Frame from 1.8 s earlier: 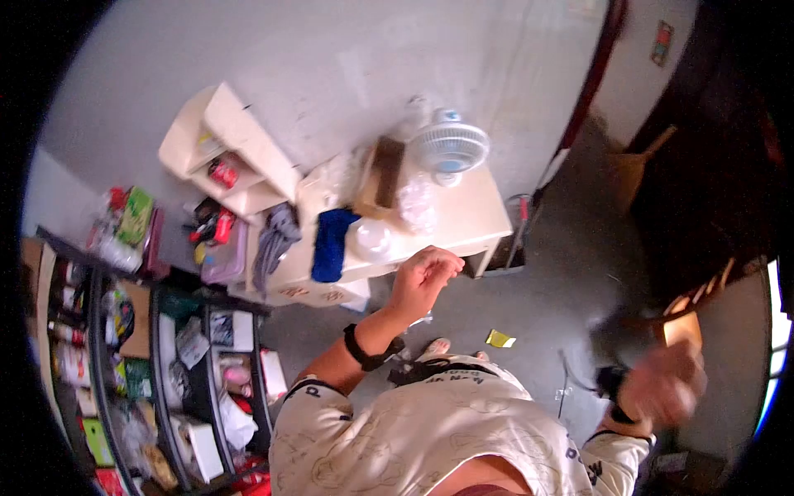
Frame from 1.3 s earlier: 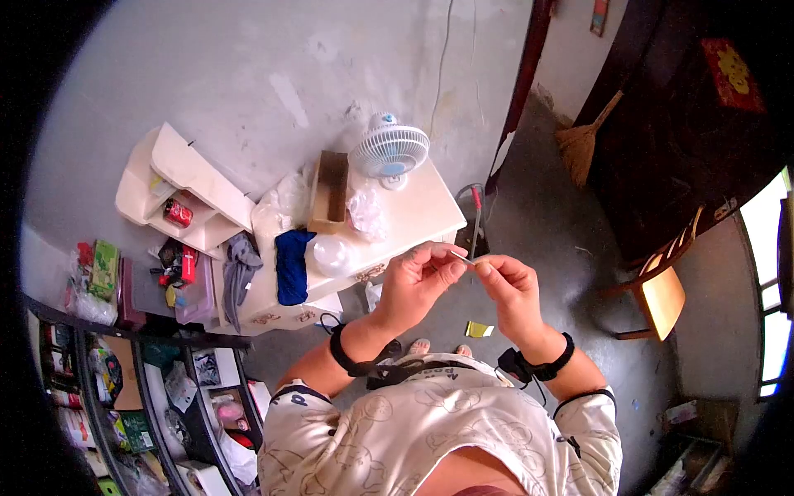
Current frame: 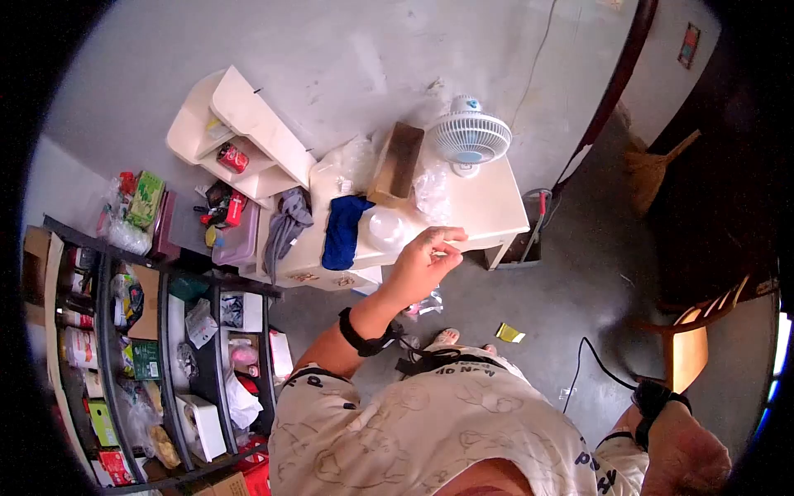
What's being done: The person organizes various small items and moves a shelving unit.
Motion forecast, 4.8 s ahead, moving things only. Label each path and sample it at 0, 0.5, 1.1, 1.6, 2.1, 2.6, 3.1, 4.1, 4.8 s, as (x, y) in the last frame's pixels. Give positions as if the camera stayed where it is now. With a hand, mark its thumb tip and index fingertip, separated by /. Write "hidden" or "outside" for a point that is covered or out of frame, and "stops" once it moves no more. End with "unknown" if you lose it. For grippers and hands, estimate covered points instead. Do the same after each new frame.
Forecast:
left hand: (457, 248)/(463, 244) (463, 264)/(467, 260) (472, 263)/(477, 266) (479, 262)/(479, 265) (481, 264)/(481, 266) (479, 268)/(483, 270) (484, 267)/(484, 270) (522, 263)/(528, 251) (495, 220)/(499, 226)

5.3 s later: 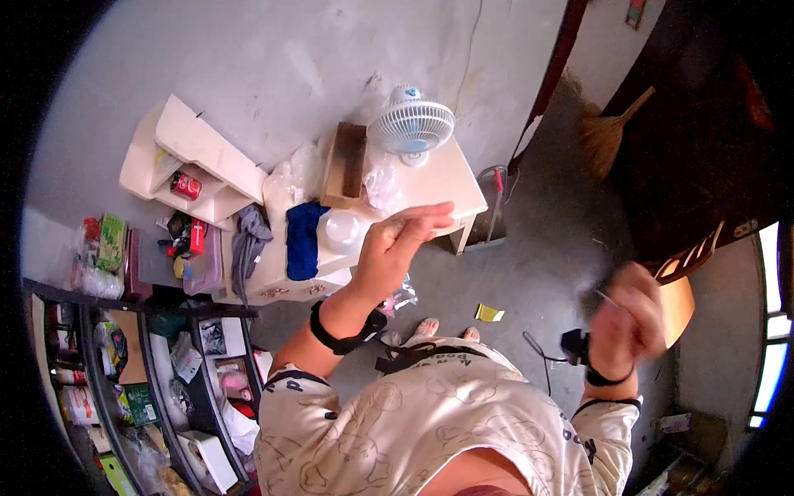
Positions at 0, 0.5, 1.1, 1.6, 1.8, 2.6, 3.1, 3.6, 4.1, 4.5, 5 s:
left hand: (424, 211)/(447, 211) (407, 217)/(436, 220) (408, 217)/(441, 222) (418, 223)/(448, 229) (421, 225)/(451, 230) (459, 240)/(490, 248) (502, 288)/(544, 300) (480, 231)/(562, 273) (472, 225)/(551, 267) (477, 243)/(549, 275) (489, 242)/(550, 278)
right hand: (626, 310)/(625, 302) outside outside outside unknown

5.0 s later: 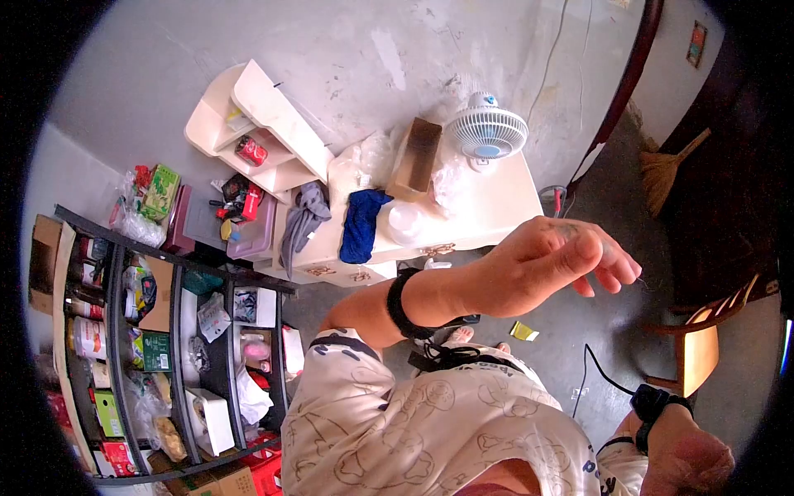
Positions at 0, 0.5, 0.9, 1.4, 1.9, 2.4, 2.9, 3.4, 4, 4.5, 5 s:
thin ear-cleaning stick: hidden hidden (600, 272) (575, 246) hidden hidden hidden hidden hidden hidden (561, 245)
left hand: (590, 234)/(621, 282) (583, 235)/(615, 279) (574, 233)/(587, 239) (565, 229)/(564, 226) (509, 194)/(518, 191) (478, 179)/(511, 220) (494, 192)/(518, 221) (505, 192)/(528, 230) (520, 204)/(540, 230) (522, 201)/(541, 235) (561, 251)/(570, 241)
right hand: outside outside/(673, 495) (615, 287)/(611, 283) (587, 257)/(578, 251) outside/(666, 494) unknown

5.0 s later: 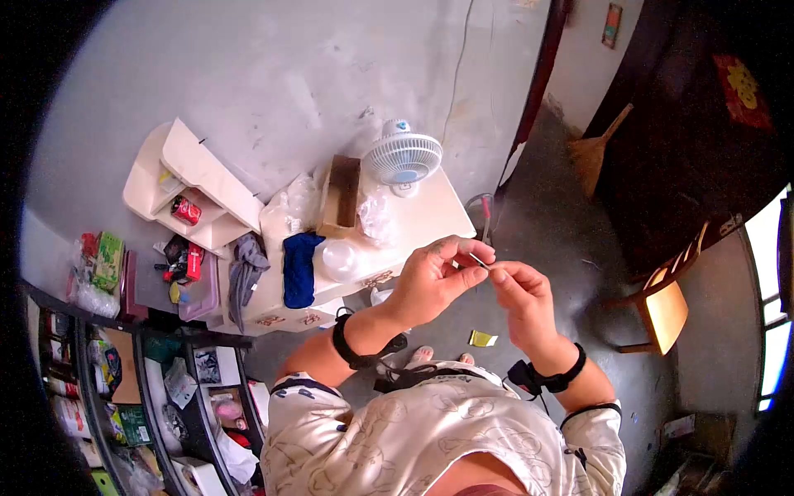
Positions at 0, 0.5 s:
left hand: (479, 268)/(487, 256) (447, 231)/(463, 248)

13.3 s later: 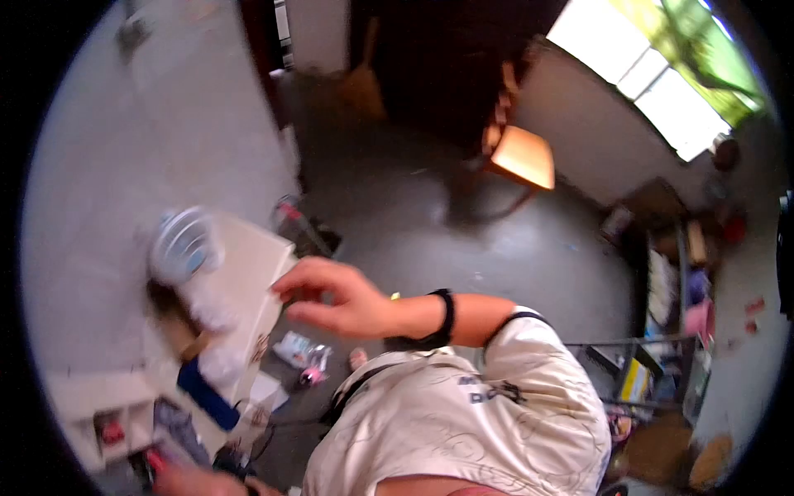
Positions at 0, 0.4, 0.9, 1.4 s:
left hand: (219, 493)/(214, 482) (230, 371)/(245, 370) (241, 372)/(243, 364) (240, 372)/(241, 365)
right hand: (294, 310)/(276, 286) (255, 352)/(240, 338) (237, 340)/(234, 346) (252, 332)/(244, 325)

